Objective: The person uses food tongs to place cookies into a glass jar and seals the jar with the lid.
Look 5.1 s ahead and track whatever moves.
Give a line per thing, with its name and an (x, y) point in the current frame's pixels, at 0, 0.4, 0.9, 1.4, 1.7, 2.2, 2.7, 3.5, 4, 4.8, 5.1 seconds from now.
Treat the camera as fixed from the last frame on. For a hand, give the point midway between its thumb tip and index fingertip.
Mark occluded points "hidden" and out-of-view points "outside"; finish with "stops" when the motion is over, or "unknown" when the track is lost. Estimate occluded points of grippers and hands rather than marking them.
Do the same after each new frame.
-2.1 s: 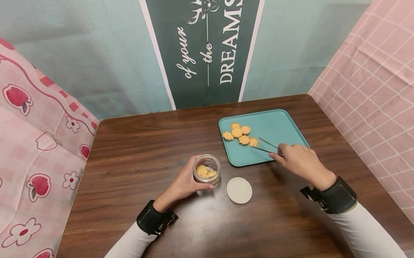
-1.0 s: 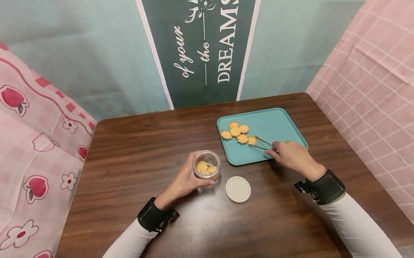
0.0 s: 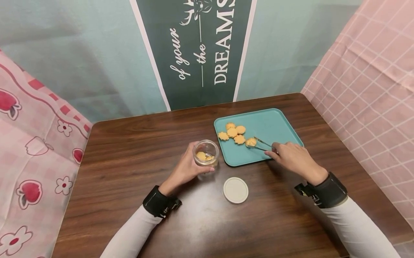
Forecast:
metal food tongs: (263, 145) (264, 146) (263, 145) (260, 142) (257, 140) (247, 140) (230, 144) (229, 147) (243, 136) (250, 139) (252, 141)
flower-shaped yellow cookie: (251, 143) (251, 141) (250, 140) (247, 136) (242, 134) (231, 133) (213, 140) (210, 152) stops
right hand: (277, 156) (277, 156) (276, 155) (273, 152) (269, 150) (258, 148) (243, 153) (241, 158) (256, 146) (263, 148) (264, 151)

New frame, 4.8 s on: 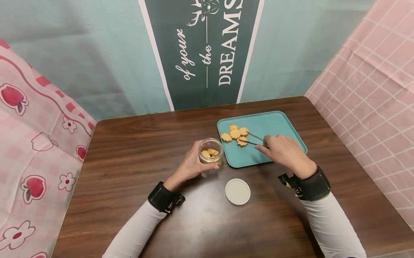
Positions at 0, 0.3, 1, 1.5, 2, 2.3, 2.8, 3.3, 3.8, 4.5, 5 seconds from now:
metal food tongs: (254, 140) (255, 143) (256, 146) (255, 146) (255, 145) (256, 144) (257, 142) (257, 140) (255, 139) (250, 143) (240, 149)
flower-shaped yellow cookie: (243, 141) (243, 141) (243, 141) (243, 141) (242, 140) (243, 139) (244, 136) (243, 133) (240, 131) (234, 135) (223, 143)
right hand: (267, 150) (267, 153) (267, 157) (266, 157) (266, 156) (268, 155) (270, 153) (270, 151) (269, 151) (265, 155) (254, 161)

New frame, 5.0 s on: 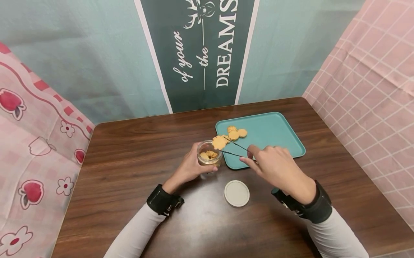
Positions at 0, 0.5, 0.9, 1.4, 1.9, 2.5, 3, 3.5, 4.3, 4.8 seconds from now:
flower-shaped yellow cookie: (219, 143) (212, 147) (212, 153) stops
right hand: (250, 161) (243, 164) (245, 160) (252, 152) (251, 152) (249, 152) (248, 152) (248, 151) (251, 152) (253, 150)

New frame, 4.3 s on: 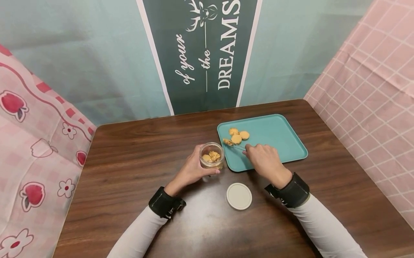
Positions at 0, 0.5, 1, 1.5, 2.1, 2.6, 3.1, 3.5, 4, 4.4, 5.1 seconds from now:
metal food tongs: (239, 148) (240, 145) (240, 142) (236, 147) (230, 154) (232, 156) (242, 143) (250, 140) (250, 143) stops
flower-shaped yellow cookie: (228, 142) (228, 138) (226, 136) (220, 140) (213, 147) (213, 154) stops
right hand: (252, 155) (254, 154) (256, 154) (254, 159) (249, 166) (245, 165) (255, 154) (261, 148) (264, 154) (263, 153) (262, 150)

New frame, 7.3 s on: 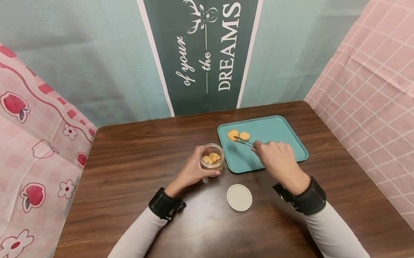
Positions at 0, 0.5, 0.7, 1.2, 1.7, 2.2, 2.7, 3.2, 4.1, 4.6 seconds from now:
metal food tongs: (245, 143) (242, 145) (238, 148) (232, 156) (233, 155) (241, 147) (251, 140) (257, 138) stops
flower-shaped yellow cookie: (232, 135) (227, 138) (222, 141) (215, 149) (213, 157) stops
right hand: (261, 153) (258, 154) (255, 158) (250, 165) (248, 162) (254, 153) (262, 146) (269, 144) stops

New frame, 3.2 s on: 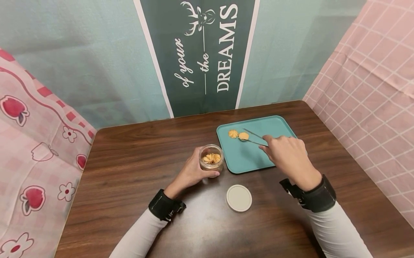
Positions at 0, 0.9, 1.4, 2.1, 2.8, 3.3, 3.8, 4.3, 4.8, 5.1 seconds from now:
metal food tongs: (256, 138) (256, 140) (255, 140) (254, 141) (253, 141) (253, 140) (253, 139) (251, 139) (244, 142) (240, 147)
round yellow cookie: (244, 136) (244, 136) (243, 136) (243, 136) (243, 136) (242, 136) (241, 134) (239, 133) (229, 135) (224, 140)
right hand: (268, 144) (270, 147) (268, 146) (267, 147) (266, 146) (265, 146) (265, 146) (263, 145) (257, 148) (252, 153)

